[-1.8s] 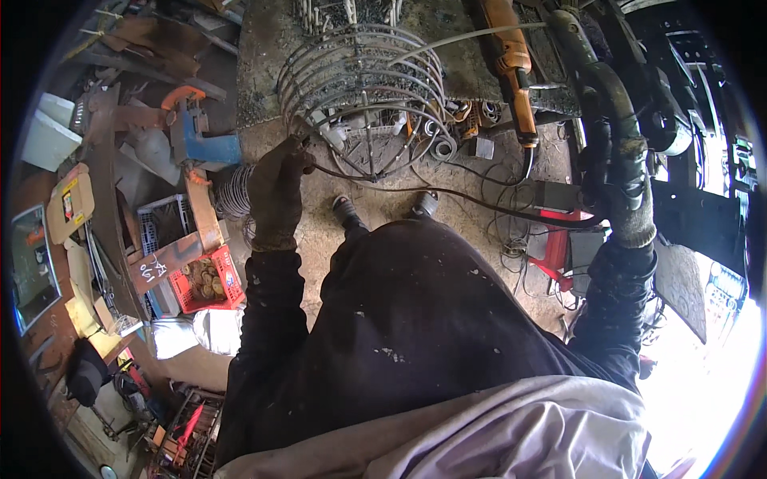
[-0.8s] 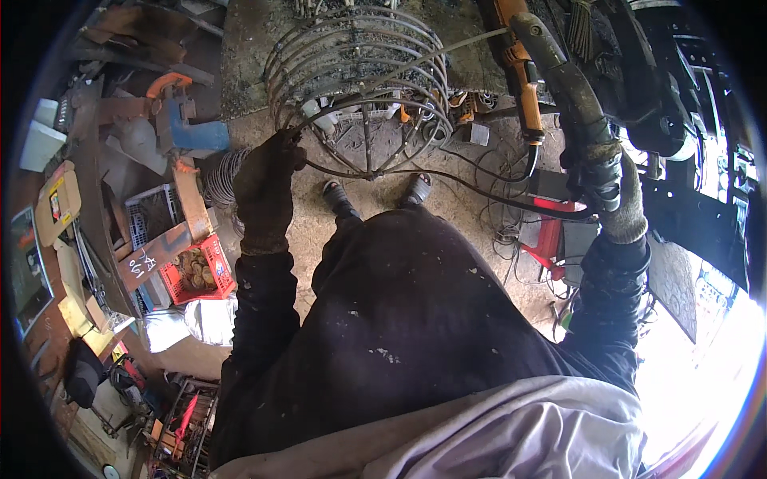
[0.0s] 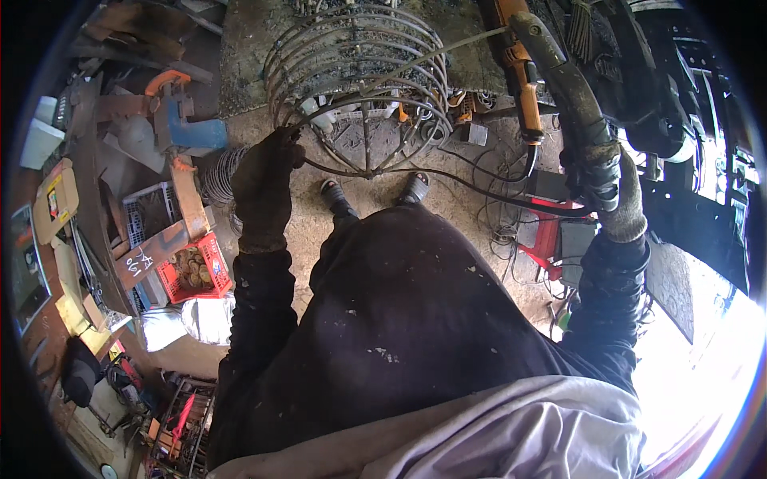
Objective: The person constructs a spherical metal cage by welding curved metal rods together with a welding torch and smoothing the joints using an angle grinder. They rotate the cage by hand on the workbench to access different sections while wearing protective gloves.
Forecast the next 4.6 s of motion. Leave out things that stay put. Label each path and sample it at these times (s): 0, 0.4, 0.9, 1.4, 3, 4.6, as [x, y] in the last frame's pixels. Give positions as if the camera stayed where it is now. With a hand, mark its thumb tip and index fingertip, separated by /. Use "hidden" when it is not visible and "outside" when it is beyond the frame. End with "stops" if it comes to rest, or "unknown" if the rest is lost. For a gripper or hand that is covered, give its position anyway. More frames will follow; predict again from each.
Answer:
welding torch (electrode holder): [578, 105] [581, 107] [593, 107] [586, 107] stops
left hand: [284, 148]/[285, 132] [283, 150]/[279, 132] [288, 146]/[286, 130] [296, 144]/[294, 127] stops
right hand: [600, 134]/[580, 121] [583, 152]/[584, 106] [620, 150]/[605, 133] [605, 148]/[588, 119] [611, 147]/[586, 118] [599, 145]/[582, 130]

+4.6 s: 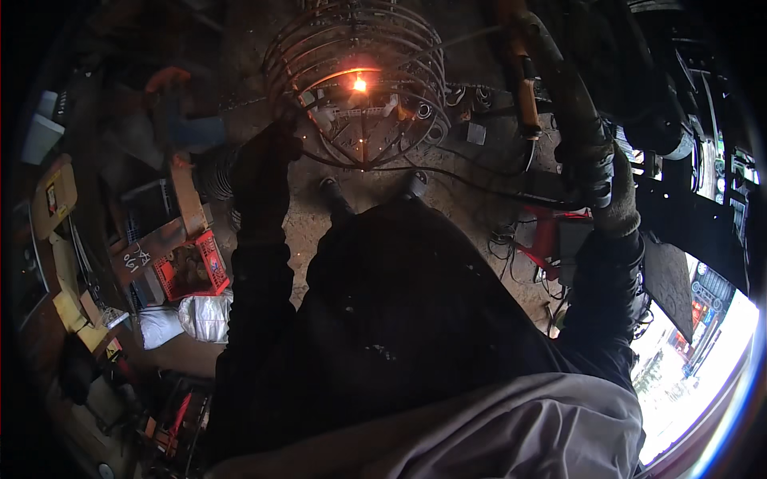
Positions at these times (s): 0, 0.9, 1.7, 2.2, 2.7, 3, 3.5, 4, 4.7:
domed metal rod cage: [356, 84] [355, 85] [375, 78] [376, 72] [368, 79] stops
welding torch (electrode holder): [574, 103] [564, 105] [578, 106] [582, 106] [677, 228] [681, 246] [666, 173] [672, 173] [644, 149]
left hand: [281, 142]/[282, 122] [290, 135]/[291, 117] [299, 126]/[300, 110] [303, 124]/[304, 107] [288, 133]/[281, 106] [282, 124]/[275, 105] [293, 131]/[289, 108] [289, 129]/[290, 110] [260, 136]/[298, 119]
right hand: [589, 139]/[571, 123] [581, 151]/[563, 139] [608, 138]/[586, 135] [582, 148]/[578, 114] [645, 234]/[650, 216] [670, 238]/[669, 232] [656, 154]/[662, 170] [662, 157]/[667, 177] [458, 110]/[427, 100]

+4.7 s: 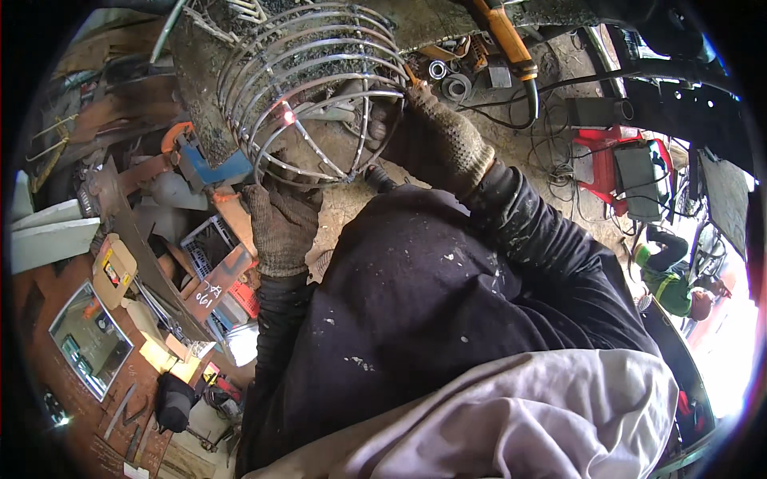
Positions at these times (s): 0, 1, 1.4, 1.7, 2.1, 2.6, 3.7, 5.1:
left hand: [250, 188]/[278, 157] [264, 179]/[280, 156] [268, 176]/[288, 153] [274, 171]/[296, 144] [277, 169]/[302, 140] [280, 169]/[309, 141] [262, 183]/[281, 165] [266, 176]/[296, 151]
right hand: [421, 85]/[383, 90] [416, 88]/[394, 95] [424, 85]/[394, 88] [436, 84]/[397, 87] [441, 88]/[405, 86] [442, 85]/[401, 81] [409, 101]/[388, 110] [446, 83]/[416, 95]

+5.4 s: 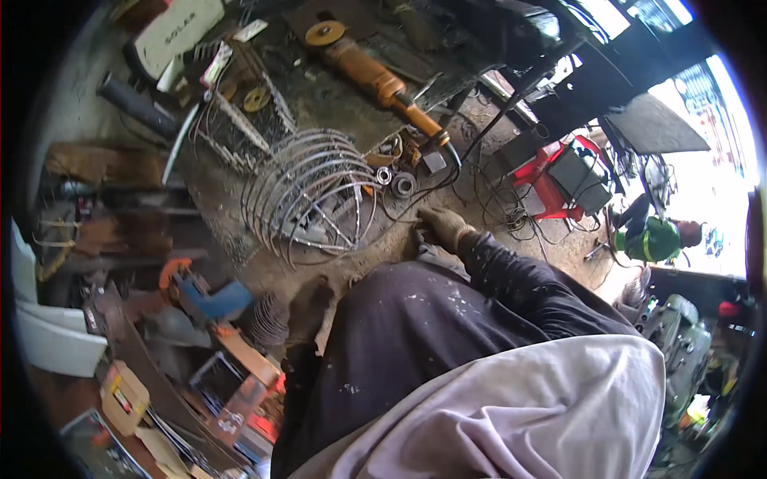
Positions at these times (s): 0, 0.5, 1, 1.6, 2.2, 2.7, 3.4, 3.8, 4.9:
left hand: [327, 289]/[325, 277] [276, 298]/[277, 289] [280, 232]/[235, 178] [282, 234]/[239, 180] [294, 249]/[250, 189] [304, 253]/[262, 197] [322, 266]/[283, 210] [331, 280]/[294, 223] [332, 286]/[302, 255]
right hand: [421, 214]/[419, 217] [459, 277]/[462, 278] [461, 275]/[465, 276] [457, 270]/[461, 272] [456, 271]/[460, 272] [455, 271]/[458, 272] stops

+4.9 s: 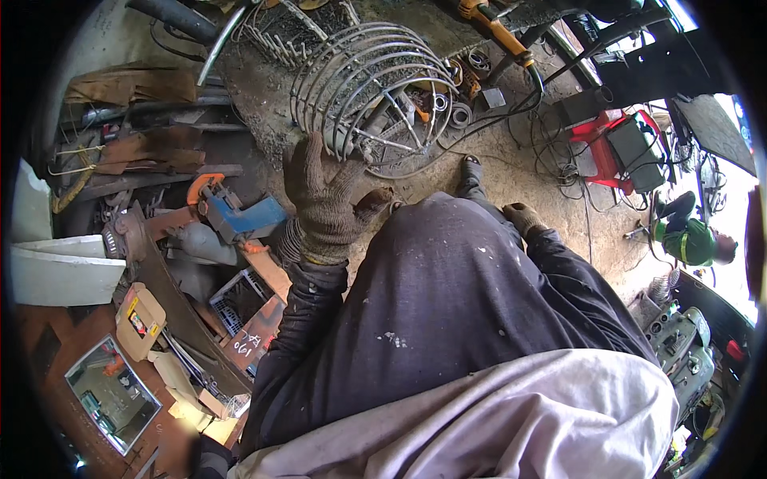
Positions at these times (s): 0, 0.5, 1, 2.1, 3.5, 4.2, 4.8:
left hand: [391, 191]/[360, 153] [395, 196]/[365, 154] [398, 190]/[366, 149] [406, 185]/[379, 140] [374, 268]/[366, 259] [425, 196]/[429, 176] [455, 172]/[453, 157]

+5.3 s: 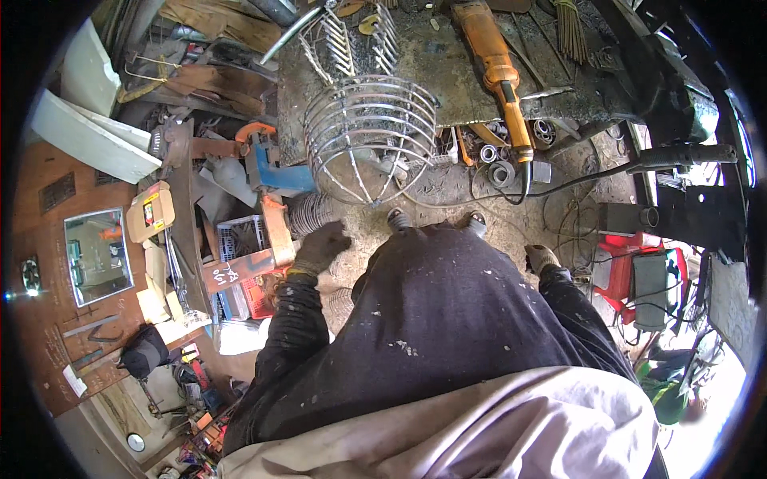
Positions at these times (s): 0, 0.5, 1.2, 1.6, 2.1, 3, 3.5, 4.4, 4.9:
curved metal rod: hidden hidden hidden hidden hidden hidden outside [366, 171] [382, 153]
left hand: [346, 237]/[341, 224] [285, 134]/[278, 118] [314, 110]/[317, 97] [319, 107]/[321, 95] [319, 105]/[321, 96] [312, 17]/[316, 13] [349, 8]/outside [309, 186]/[327, 171] [336, 218]/[344, 215]
right hand: [525, 246]/[524, 253] [494, 252]/[490, 259] [457, 293]/[460, 296] [463, 267]/[462, 271] [465, 271]/[465, 275] [427, 268]/[430, 270] [404, 298]/[409, 301] [414, 220]/[416, 201] [429, 190]/[421, 192]

